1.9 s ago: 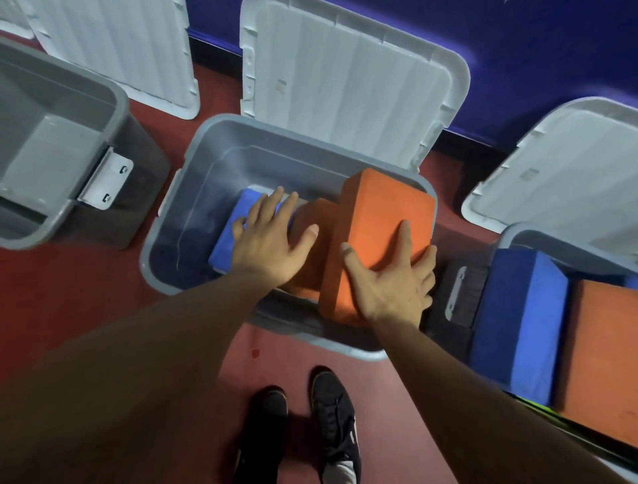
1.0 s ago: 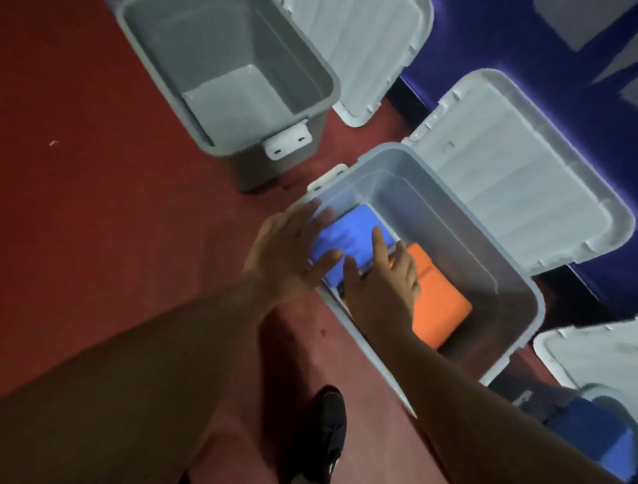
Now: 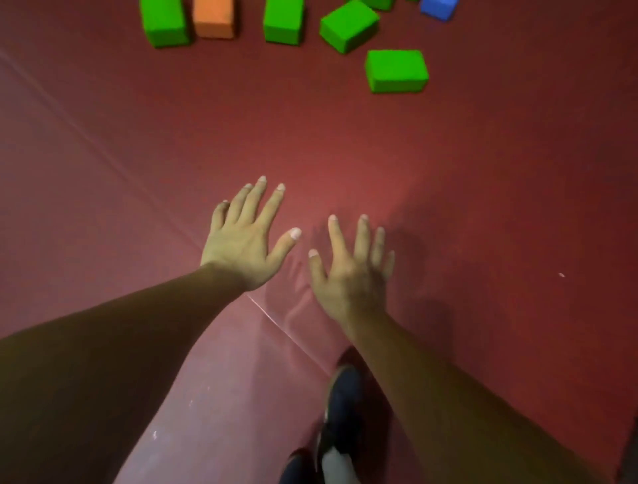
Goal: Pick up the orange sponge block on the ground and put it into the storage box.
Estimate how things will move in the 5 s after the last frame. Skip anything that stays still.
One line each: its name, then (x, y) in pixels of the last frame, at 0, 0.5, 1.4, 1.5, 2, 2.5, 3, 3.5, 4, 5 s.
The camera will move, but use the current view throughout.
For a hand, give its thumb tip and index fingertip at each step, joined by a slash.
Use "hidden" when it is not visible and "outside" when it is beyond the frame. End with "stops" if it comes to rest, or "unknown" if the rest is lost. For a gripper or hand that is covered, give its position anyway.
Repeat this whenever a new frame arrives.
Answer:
left hand: (294, 228)/(277, 186) (117, 95)/(100, 78) outside outside outside outside outside outside outside outside
right hand: (313, 256)/(334, 223) (152, 114)/(156, 81) outside outside outside outside outside outside outside outside

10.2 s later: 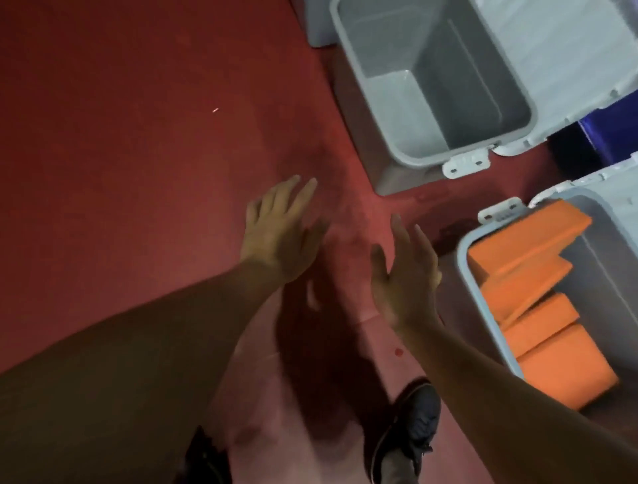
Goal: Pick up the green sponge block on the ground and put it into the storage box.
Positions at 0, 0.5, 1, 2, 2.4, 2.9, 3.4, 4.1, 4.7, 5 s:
left hand: (321, 221)/(308, 186) outside outside outside outside outside outside outside outside outside
right hand: (375, 247)/(395, 217) (4, 231)/(24, 192) outside outside outside outside outside outside outside outside

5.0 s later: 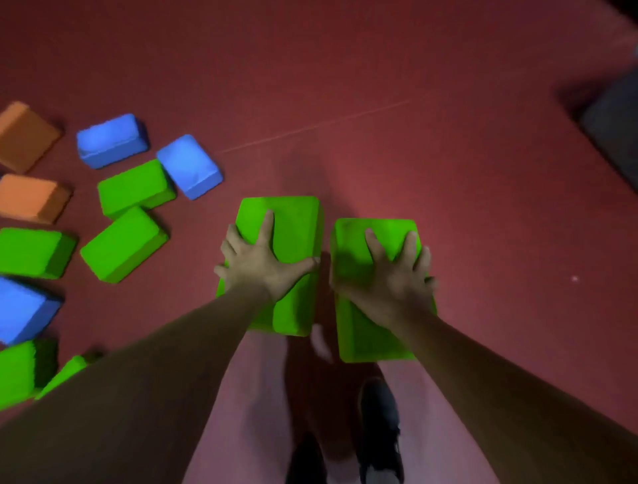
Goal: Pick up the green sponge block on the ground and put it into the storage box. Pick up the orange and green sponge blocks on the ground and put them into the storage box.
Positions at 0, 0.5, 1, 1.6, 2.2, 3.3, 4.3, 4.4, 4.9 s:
green sponge block: (382, 289) outside outside outside outside outside hidden hidden hidden
green sponge block: (272, 264) outside outside outside outside hidden hidden hidden hidden
left hand: (320, 258)/(268, 210) outside outside outside outside outside outside outside outside/(409, 455)
right hand: (333, 282)/(373, 228) outside outside outside outside outside outside outside (493, 463)/(470, 393)

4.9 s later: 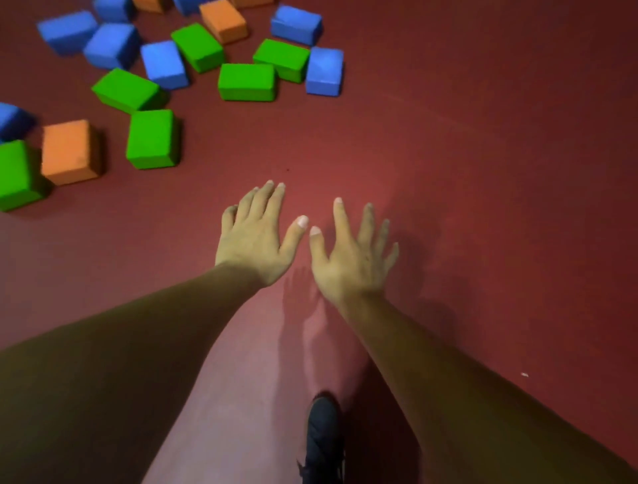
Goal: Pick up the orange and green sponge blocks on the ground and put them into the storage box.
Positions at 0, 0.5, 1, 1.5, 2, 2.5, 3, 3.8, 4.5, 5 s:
orange sponge block: (71, 152) (71, 152) (71, 152) (71, 152) (71, 152) (74, 153) (79, 153) (76, 93) (284, 257) outside
green sponge block: (153, 139) (153, 139) (153, 139) (153, 139) (151, 135) (118, 136) (118, 136) (131, 104) (313, 397) hidden
left hand: (302, 219)/(280, 185) (145, 166)/(138, 154) (20, 86)/(23, 82) (68, 110)/(71, 107) (105, 128)/(102, 118) (82, 128)/(73, 117) (96, 138)/(71, 120) (98, 86)/(95, 51) (311, 308)/(366, 234) unknown
right hand: (317, 230)/(342, 200) (175, 177)/(194, 151) (58, 102)/(79, 80) (81, 125)/(103, 115) (120, 139)/(143, 118) (90, 139)/(109, 117) (94, 143)/(111, 120) (104, 97)/(149, 88) (294, 333)/(376, 367) outside

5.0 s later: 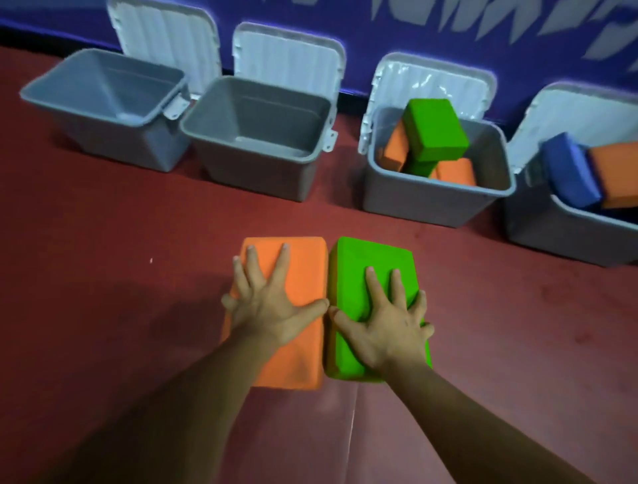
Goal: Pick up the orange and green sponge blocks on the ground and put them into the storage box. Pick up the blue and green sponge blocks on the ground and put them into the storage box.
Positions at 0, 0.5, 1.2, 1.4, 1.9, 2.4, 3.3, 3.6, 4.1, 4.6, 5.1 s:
orange sponge block: (204, 352) (420, 183) (522, 111) (517, 113) (496, 120) (496, 120) hidden hidden hidden hidden hidden
green sponge block: (377, 308) (504, 191) (605, 108) (593, 109) (543, 106) (504, 108) (491, 114) hidden hidden hidden hidden
right hand: (327, 312)/(370, 266) (477, 190)/(513, 178) (573, 118)/(597, 107) (561, 120)/(584, 109) (513, 118)/(530, 111) (486, 118)/(493, 111) (388, 160)/(373, 147) (298, 278)/(275, 259) outside unknown

